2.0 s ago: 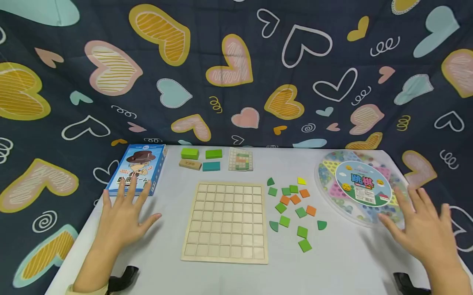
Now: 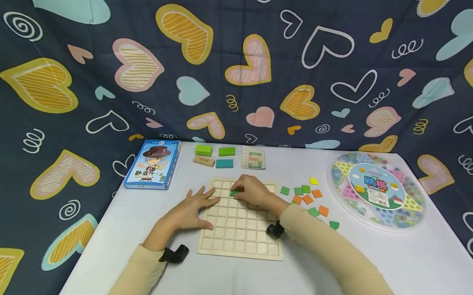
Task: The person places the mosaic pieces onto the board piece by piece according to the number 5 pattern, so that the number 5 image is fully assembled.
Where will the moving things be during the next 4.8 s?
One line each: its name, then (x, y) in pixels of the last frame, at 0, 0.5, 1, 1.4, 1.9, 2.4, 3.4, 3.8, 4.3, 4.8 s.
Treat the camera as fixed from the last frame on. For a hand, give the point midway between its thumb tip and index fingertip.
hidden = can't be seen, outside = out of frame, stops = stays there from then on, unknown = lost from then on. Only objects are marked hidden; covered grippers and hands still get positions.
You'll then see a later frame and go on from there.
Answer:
orange square tile: (297, 199) (297, 199) (296, 199) (298, 199) (292, 194) (235, 203) stops
orange square tile: (308, 199) (308, 199) (308, 199) (308, 199) (308, 199) (308, 199) (307, 198) (308, 199) (243, 206) (232, 212)
right hand: (229, 195) (230, 192) (290, 195) (295, 199) (288, 195) (231, 203) (300, 197) (304, 199) (239, 205) (227, 213)

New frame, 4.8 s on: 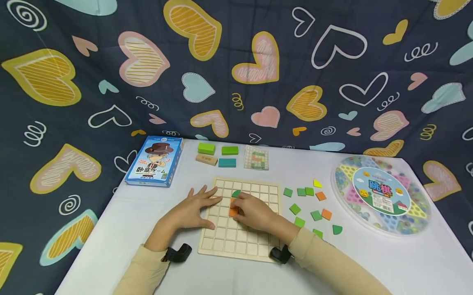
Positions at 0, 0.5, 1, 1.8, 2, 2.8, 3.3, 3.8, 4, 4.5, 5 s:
orange square tile: (321, 196) (321, 196) (321, 196) (277, 205) (252, 212) (244, 213) stops
orange square tile: (327, 214) (327, 214) (327, 214) (327, 214) (327, 214) (327, 214) (327, 213) (316, 210) (291, 210) (255, 215) (254, 215)
green square tile: (287, 193) (287, 193) (287, 193) (287, 193) (287, 193) (287, 193) (287, 193) (287, 193) (287, 193) (287, 193) (277, 192)
right hand: (229, 214) (255, 204) (319, 196) (273, 206) (249, 212) (256, 209) (322, 211) (313, 210) (288, 212) (251, 216) (265, 199)

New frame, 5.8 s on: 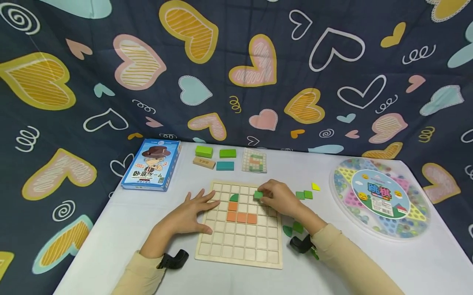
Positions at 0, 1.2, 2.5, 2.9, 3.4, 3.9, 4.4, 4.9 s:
green square tile: (258, 195) (244, 198) stops
green square tile: (300, 195) (300, 195) (253, 200) stops
light green square tile: (308, 195) (308, 195) (308, 195) (308, 192) (304, 193) (267, 200) (262, 200) (263, 200)
right hand: (256, 195) (297, 194) (254, 197) (297, 190) (301, 194) (264, 200) (257, 200) (276, 189)

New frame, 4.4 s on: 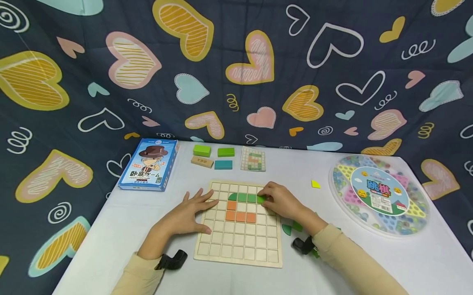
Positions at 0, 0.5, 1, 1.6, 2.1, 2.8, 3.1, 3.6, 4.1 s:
yellow tile: (316, 184) (316, 184) (313, 183) (283, 203) (260, 218) stops
green square tile: (314, 217) (314, 217) (314, 217) (314, 217) (314, 217) (314, 217) (314, 216) (266, 228) (261, 229)
right hand: (256, 199) (275, 187) (309, 183) (280, 201) (256, 217) (301, 211) (310, 216) (263, 229) (262, 225)

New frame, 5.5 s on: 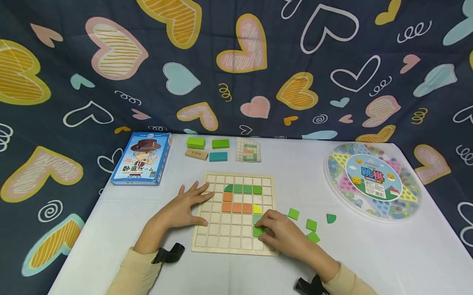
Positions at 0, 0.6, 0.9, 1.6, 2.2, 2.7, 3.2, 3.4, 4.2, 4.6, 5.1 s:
green quarter-circle tile: (331, 218) (331, 217) (331, 217) (261, 244) (257, 243) stops
light green square tile: (293, 214) (293, 214) (293, 214) (293, 214) (293, 214) (294, 213) (266, 232) (250, 240) (247, 242) stops
light green square tile: (311, 225) (311, 225) (311, 225) (311, 225) (311, 225) (311, 225) (311, 225) (311, 225) (311, 223) (311, 225) (260, 238)
right hand: (254, 233) (318, 216) (327, 218) (257, 245) (253, 244) (291, 214) (264, 232) (248, 242) (301, 223) (309, 226) (258, 238)

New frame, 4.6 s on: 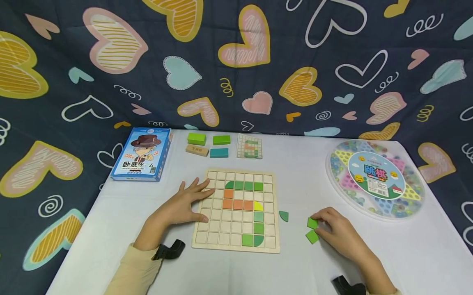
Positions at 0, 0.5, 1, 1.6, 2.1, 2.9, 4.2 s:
light green square tile: (313, 223) (261, 236) (235, 239) stops
green quarter-circle tile: (284, 216) (284, 216) (284, 216) (284, 215) (261, 223) (225, 238) (225, 238)
right hand: (310, 224) (259, 236) (232, 241) (282, 217) (258, 225) (221, 239) (301, 232)

